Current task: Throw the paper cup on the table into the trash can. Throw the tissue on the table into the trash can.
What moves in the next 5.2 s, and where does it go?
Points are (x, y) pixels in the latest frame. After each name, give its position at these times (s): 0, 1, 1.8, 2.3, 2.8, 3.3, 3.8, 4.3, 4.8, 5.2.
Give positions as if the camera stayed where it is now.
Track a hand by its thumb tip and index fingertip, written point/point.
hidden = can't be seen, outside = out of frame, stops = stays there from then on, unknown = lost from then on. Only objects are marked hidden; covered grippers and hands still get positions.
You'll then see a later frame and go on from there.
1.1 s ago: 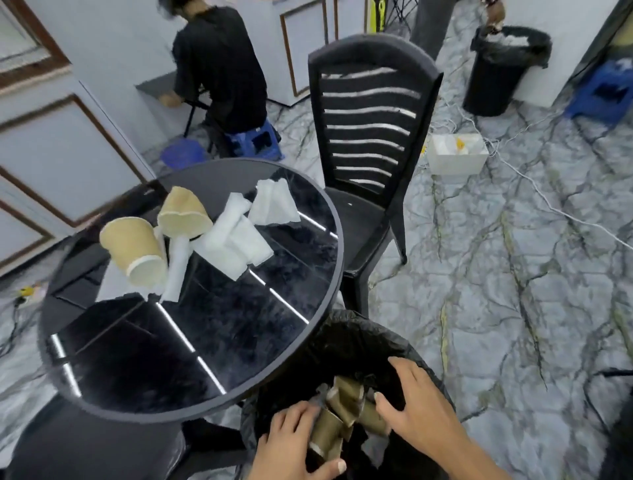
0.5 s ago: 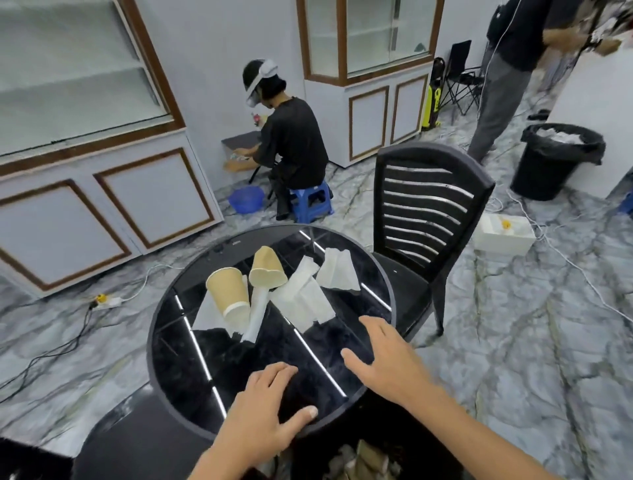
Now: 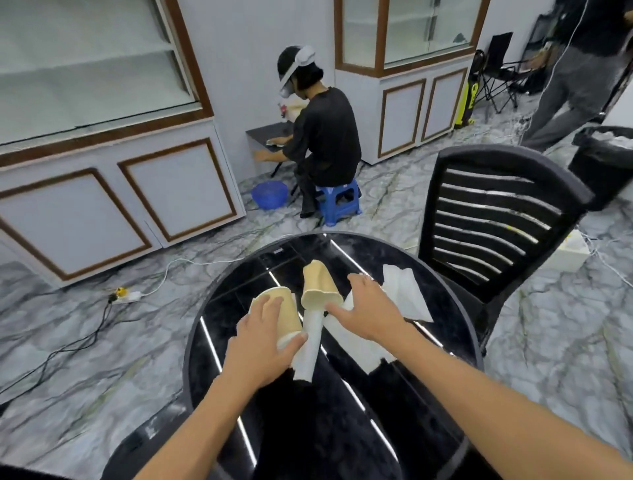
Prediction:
tan paper cup: (281, 315) (281, 307) (377, 371) (486, 469) outside outside outside hidden hidden hidden
crumpled tan paper cup: (319, 286) (315, 280) (458, 365) outside outside outside outside hidden hidden hidden
left hand: (305, 334)/(281, 297) (302, 323)/(287, 283) (415, 406)/(396, 349) outside/(516, 443) outside outside outside outside outside (336, 439)/(318, 390)
right hand: (325, 302)/(348, 281) (303, 292)/(323, 282) (452, 384)/(468, 353) outside/(575, 464) outside outside outside outside outside (425, 421)/(436, 368)

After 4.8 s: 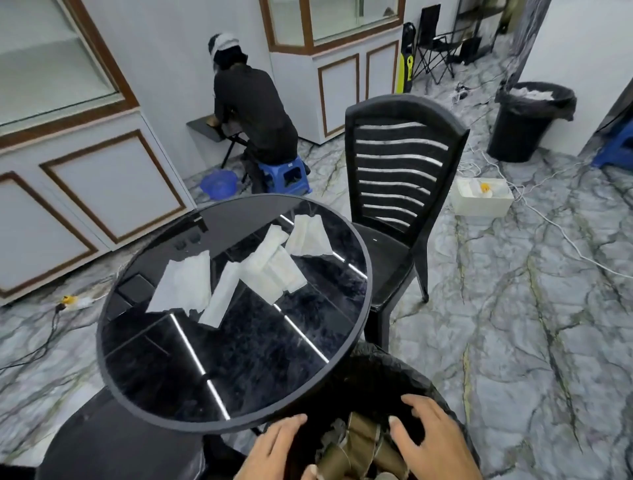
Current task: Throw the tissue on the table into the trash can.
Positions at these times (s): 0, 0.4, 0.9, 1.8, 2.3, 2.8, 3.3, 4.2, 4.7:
white tissue sheet and strip: (193, 287) (193, 287) (188, 278) (211, 342) (250, 356) (263, 322) (267, 352) (346, 422) (337, 433)
bunch of white tissues: (281, 261) (281, 261) (277, 251) (302, 294) (335, 312) (332, 289) (344, 311) (420, 410) (392, 431)
left hand: (315, 449)/(300, 403) (217, 346)/(201, 310) (229, 273)/(218, 246) (227, 325)/(221, 301) (273, 344)/(263, 327) (292, 311)/(280, 289) (294, 342)/(287, 317) (363, 424)/(365, 388) (345, 434)/(343, 396)
right hand: (389, 413)/(395, 392) (299, 318)/(317, 278) (237, 267)/(251, 238) (286, 315)/(281, 300) (318, 338)/(323, 306) (316, 307)/(328, 281) (341, 330)/(341, 306) (421, 430)/(420, 402) (386, 439)/(389, 410)

